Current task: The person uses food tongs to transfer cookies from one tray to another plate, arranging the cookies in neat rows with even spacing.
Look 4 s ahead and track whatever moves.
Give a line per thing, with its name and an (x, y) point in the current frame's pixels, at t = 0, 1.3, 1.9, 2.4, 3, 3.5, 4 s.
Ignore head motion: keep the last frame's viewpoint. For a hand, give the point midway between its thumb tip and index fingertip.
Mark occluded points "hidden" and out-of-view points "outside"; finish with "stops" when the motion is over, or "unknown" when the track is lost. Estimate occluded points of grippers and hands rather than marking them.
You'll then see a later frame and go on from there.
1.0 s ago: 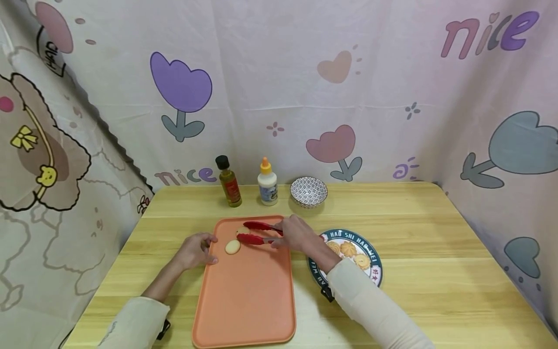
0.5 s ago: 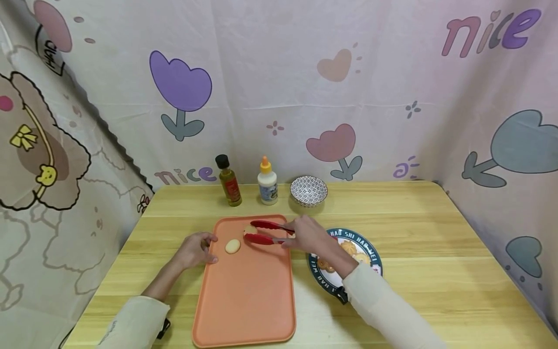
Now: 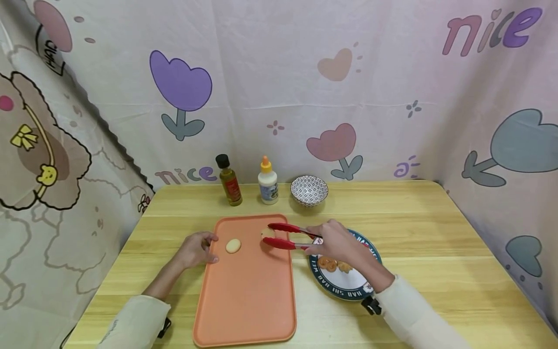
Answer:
red-tipped metal tongs: (305, 238) (379, 269) (388, 278) (373, 260) (322, 240) (284, 236) (263, 244)
golden chocolate chip cookie: (268, 235) (330, 265) (338, 276) stops
right hand: (300, 244) (375, 273) (382, 282) (370, 264) (319, 244) (277, 241) (256, 251)

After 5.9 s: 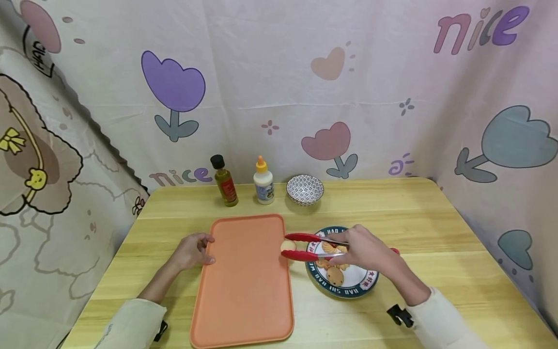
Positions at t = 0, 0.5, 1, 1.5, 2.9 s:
red-tipped metal tongs: (328, 248) (362, 256) (376, 268) (391, 275) (394, 242)
pale smooth round cookie: (288, 246) (318, 254) (330, 265) (343, 271) (354, 276)
right hand: (324, 253) (360, 261) (372, 273) (388, 282) (388, 246)

